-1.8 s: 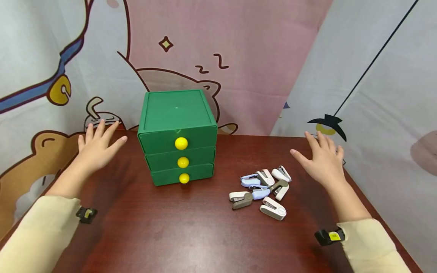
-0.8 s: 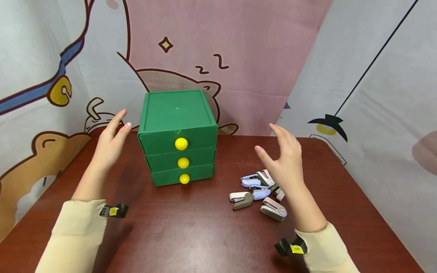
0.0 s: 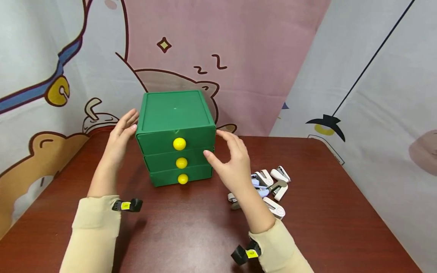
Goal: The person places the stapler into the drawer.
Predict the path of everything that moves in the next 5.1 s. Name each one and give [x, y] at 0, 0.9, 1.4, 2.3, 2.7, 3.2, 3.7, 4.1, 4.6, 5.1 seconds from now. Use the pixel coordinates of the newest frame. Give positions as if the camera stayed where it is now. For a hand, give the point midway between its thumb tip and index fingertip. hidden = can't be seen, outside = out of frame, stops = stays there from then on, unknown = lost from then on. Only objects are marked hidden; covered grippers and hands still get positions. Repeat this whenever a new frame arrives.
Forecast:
green drawer with yellow knob: [177, 140] [177, 140] [176, 140] [179, 155] [179, 163] [181, 171] stops
right hand: [215, 141] [185, 145] [182, 144] [185, 161] [185, 171] [187, 180] [204, 184] [228, 188] [240, 198] [242, 200]

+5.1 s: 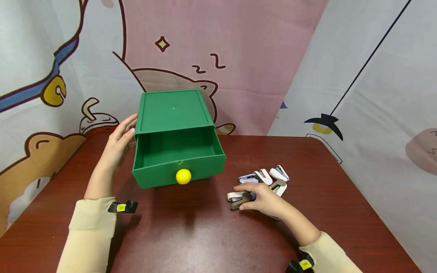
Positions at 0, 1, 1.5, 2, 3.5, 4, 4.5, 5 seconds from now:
gray and white mini stapler: [240, 200] [241, 194] [246, 176] [247, 155] [199, 142] [197, 150] stops
right hand: [241, 199] [242, 194] [247, 178] [248, 157] [199, 143] [201, 142] [227, 136] [245, 152]

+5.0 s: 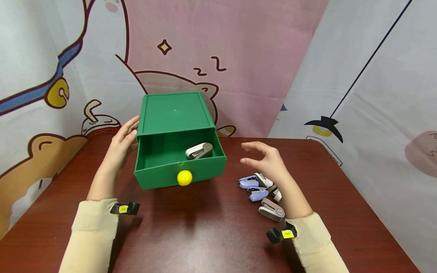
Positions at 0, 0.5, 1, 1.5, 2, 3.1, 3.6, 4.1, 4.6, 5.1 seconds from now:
light blue mini stapler: [249, 182] [249, 182] [248, 182] [248, 181] [248, 180] [252, 162] [251, 147] [230, 136] [204, 139] [201, 145]
right hand: [246, 154] [248, 171] [247, 179] [245, 183] [245, 182] [247, 162] [246, 146] [224, 136] [198, 138] [193, 149]

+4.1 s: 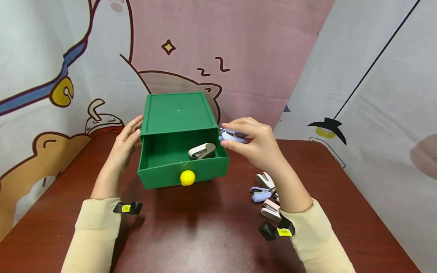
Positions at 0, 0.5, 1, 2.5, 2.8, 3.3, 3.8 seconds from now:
light blue mini stapler: [234, 136] [208, 139] [204, 146] [216, 157] stops
right hand: [227, 136] [201, 138] [196, 149] [240, 148] [253, 150] [273, 157] [282, 162]

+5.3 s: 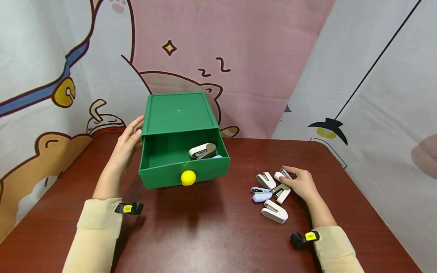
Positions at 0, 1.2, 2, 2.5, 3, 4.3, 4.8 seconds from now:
white mini stapler: [283, 176] [276, 166] [257, 148] [234, 138] [197, 138] [162, 161] [162, 161]
right hand: [287, 172] [279, 163] [259, 146] [234, 136] [195, 134] [164, 143] [183, 157]

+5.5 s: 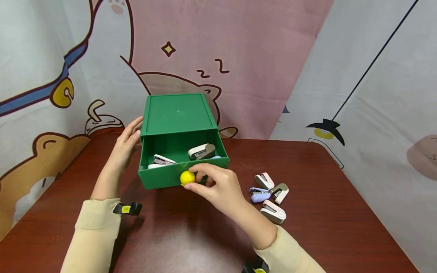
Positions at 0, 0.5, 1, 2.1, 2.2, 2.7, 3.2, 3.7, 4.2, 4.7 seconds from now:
green drawer with yellow knob: [184, 174] [183, 170] [181, 153] [180, 142] stops
green drawer with yellow knob: hidden hidden [181, 164] [181, 164] [181, 164] [182, 162] [183, 167] [185, 179] [186, 187] [186, 187]
right hand: [192, 180] [190, 178] [187, 159] [191, 156] [193, 159] [187, 167] [188, 171] [190, 185] [191, 194] [201, 191]

